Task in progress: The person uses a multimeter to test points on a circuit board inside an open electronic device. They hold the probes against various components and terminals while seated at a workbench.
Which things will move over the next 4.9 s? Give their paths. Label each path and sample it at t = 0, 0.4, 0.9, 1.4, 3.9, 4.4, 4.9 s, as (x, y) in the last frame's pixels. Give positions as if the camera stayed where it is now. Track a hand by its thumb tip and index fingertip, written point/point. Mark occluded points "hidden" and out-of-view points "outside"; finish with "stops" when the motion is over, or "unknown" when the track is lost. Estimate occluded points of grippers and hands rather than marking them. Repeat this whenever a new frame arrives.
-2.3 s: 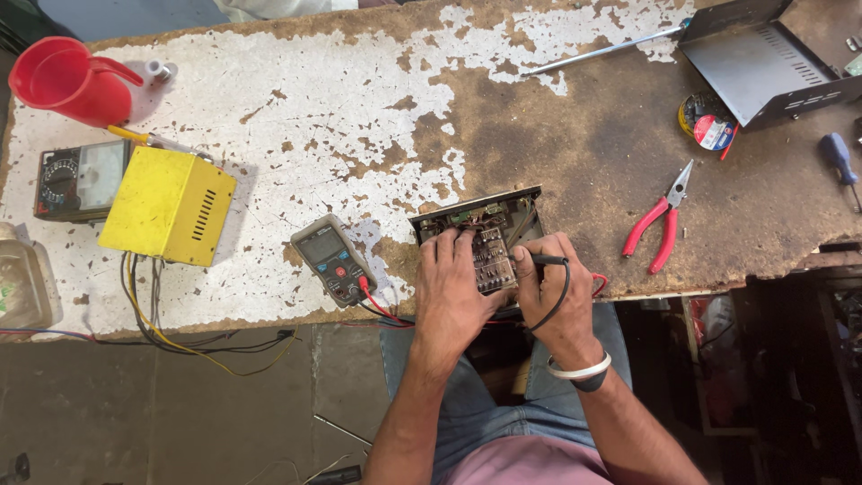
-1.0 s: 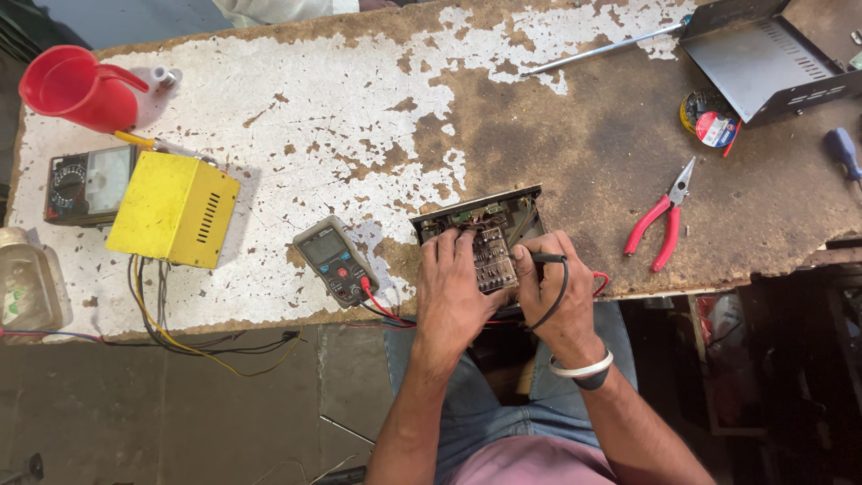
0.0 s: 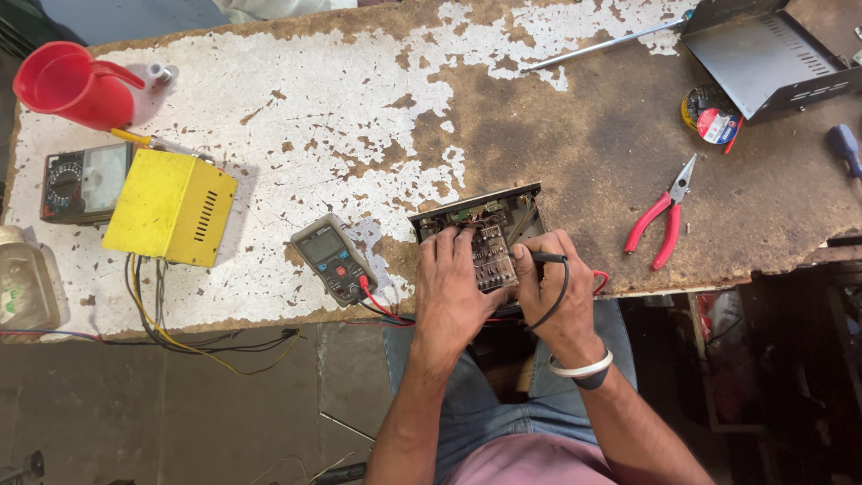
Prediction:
right hand: (516, 247)/(526, 253) (516, 246)/(525, 253) (515, 247)/(525, 254) (514, 246)/(525, 253) (519, 294)/(522, 288) (511, 293)/(512, 285) (525, 298)/(529, 280)

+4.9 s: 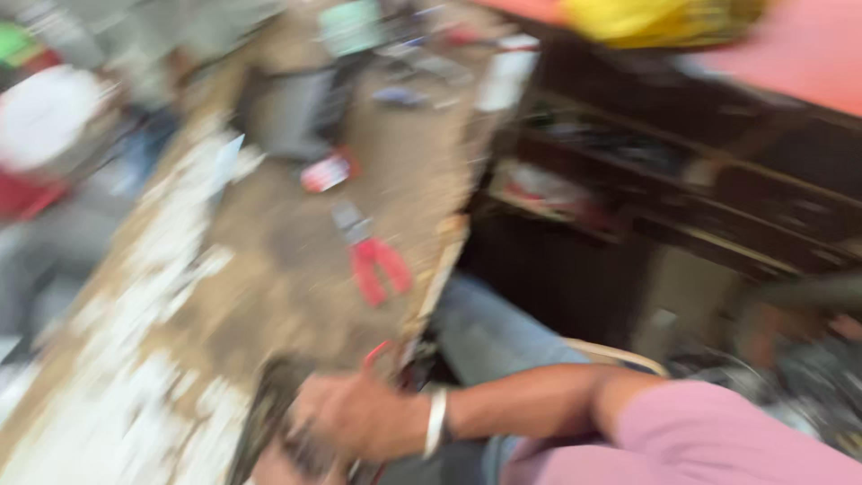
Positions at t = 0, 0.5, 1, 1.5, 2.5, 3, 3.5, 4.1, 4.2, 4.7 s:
black multimeter probe: hidden (282, 448) (274, 450) (272, 444) (276, 454) (275, 464) (280, 462) (276, 467) stops
left hand: (336, 432)/(267, 426) (308, 474)/(230, 469) (304, 480)/outside outside (305, 484)/outside outside outside stops
right hand: (322, 437)/(310, 423) (259, 463)/(267, 459) (253, 461)/(260, 459) (243, 462)/(259, 454) (247, 482)/(263, 467) outside/(255, 478) outside/(257, 476) outside/(251, 481) stops

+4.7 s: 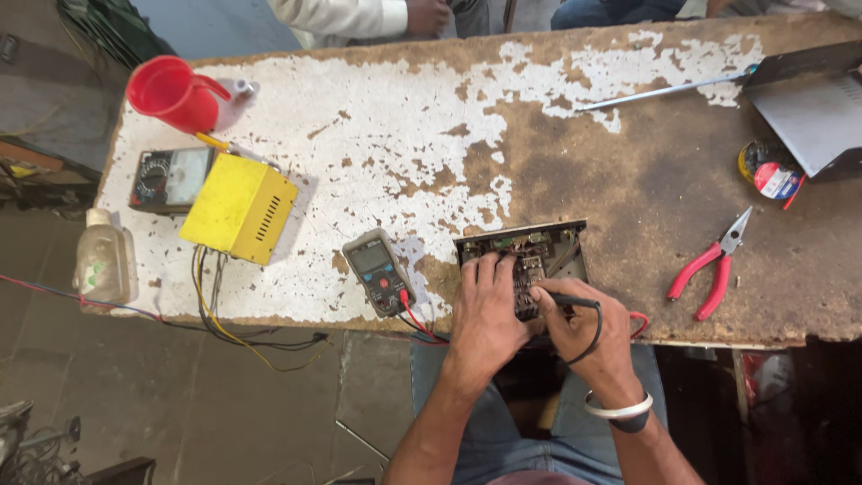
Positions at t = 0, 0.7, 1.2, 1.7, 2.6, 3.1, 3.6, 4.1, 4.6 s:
right hand: (534, 293)/(541, 286) (532, 295)/(539, 287) (533, 297)/(537, 289) (531, 298)/(533, 285) (536, 308)/(533, 291) (536, 318)/(530, 301) (539, 307)/(531, 298) (537, 304)/(527, 293) (540, 303)/(532, 290)

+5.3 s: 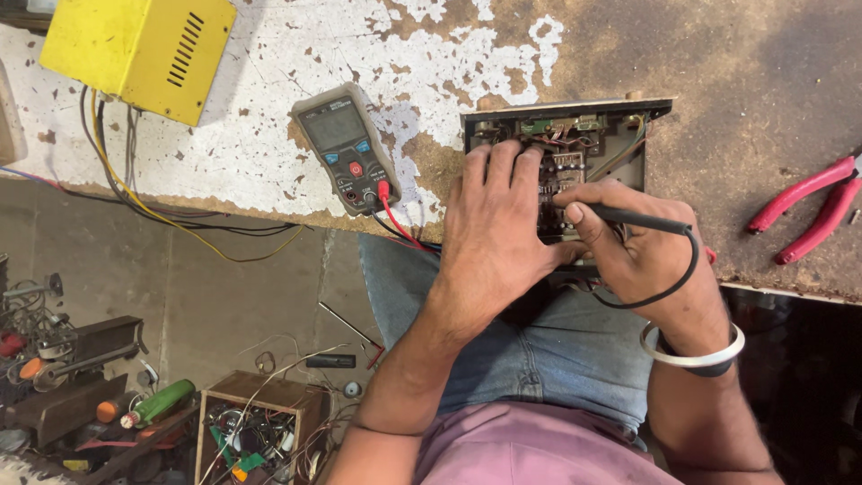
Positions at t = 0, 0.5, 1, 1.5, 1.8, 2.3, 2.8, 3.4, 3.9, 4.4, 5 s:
black multimeter probe: (629, 217) (651, 215) (785, 278) (753, 281) (756, 278) (776, 292) (828, 314) (810, 269) (796, 233) (772, 243) (764, 249)
red multimeter probe: hidden (598, 247) (646, 246) (638, 252) (643, 255) (652, 256) hidden hidden (795, 158) (794, 139) (794, 143)
left hand: (580, 247)/(532, 149) (580, 249)/(529, 148) (590, 251)/(536, 148) (529, 215)/(491, 181) (476, 188)/(465, 202) (484, 186)/(472, 199) (485, 188)/(472, 202) (489, 196)/(481, 207) (497, 208)/(489, 215) (498, 195)/(488, 204) (505, 192)/(493, 203)
right hand: (570, 209)/(566, 196) (590, 194)/(585, 189) (752, 251)/(761, 232) (711, 273)/(743, 236) (708, 274)/(744, 241) (736, 269)/(750, 264) (812, 235)/(809, 209) unknown

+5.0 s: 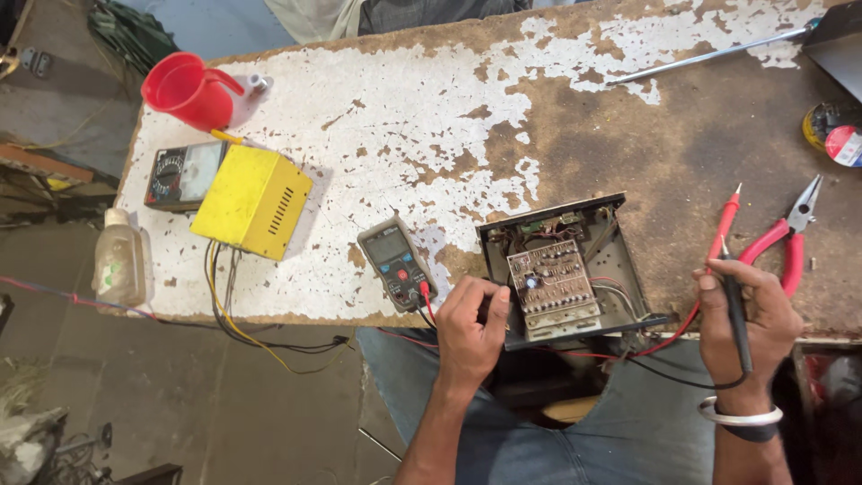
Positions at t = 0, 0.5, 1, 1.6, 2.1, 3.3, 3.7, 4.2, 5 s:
black multimeter probe: (735, 313) (725, 318) (692, 441) (697, 349) (701, 268) (692, 278) (685, 282) (676, 277) (676, 281)
red multimeter probe: (725, 226) (718, 233) (636, 373) (473, 403) (501, 298) (486, 298) (486, 300) (505, 302) (498, 294)
left hand: (506, 288)/(499, 298) (509, 289)/(500, 298) (565, 408)/(529, 403) (486, 394)/(479, 363) (516, 298)/(509, 270) (508, 297)/(514, 282) (519, 303)/(518, 288) (538, 304)/(536, 289) (529, 292)/(529, 277)
right hand: (707, 276)/(716, 267) (701, 281)/(715, 279) (671, 474)/(681, 458) (729, 452)/(684, 392) (692, 285)/(703, 271) (673, 285)/(687, 275) (669, 289)/(682, 274) (653, 285)/(672, 275) (658, 284)/(674, 276)

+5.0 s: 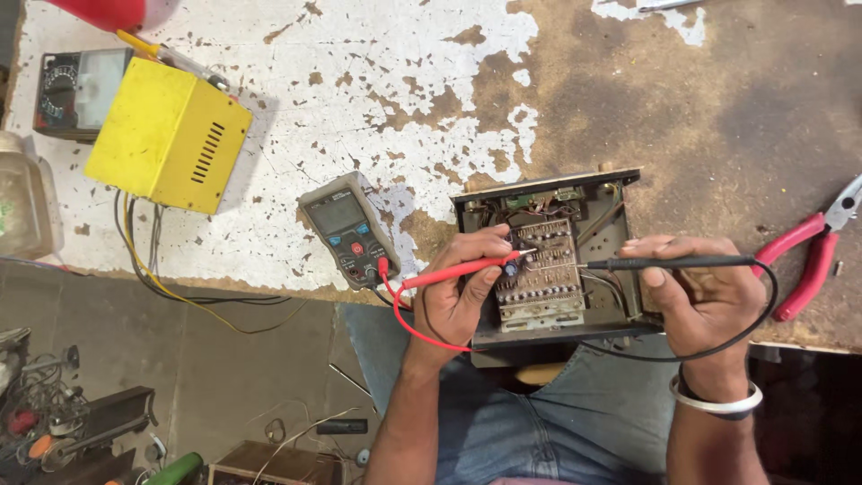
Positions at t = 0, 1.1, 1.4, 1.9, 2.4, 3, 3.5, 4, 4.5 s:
red multimeter probe: (465, 268) (474, 267) (474, 268) (464, 281) (480, 285) (474, 271) (501, 284) stops
left hand: (499, 269)/(503, 250) (511, 264)/(513, 248) (513, 271)/(513, 251) (504, 286)/(502, 264) (512, 294)/(517, 269) (504, 274)/(506, 254) (526, 296)/(533, 266) stops
right hand: (648, 264)/(668, 256) (640, 267)/(653, 252) (638, 266)/(653, 251) (635, 265)/(649, 250) (641, 267)/(654, 252) (645, 263)/(663, 255) (648, 268)/(668, 258) (642, 270)/(661, 267) (643, 271)/(661, 266)

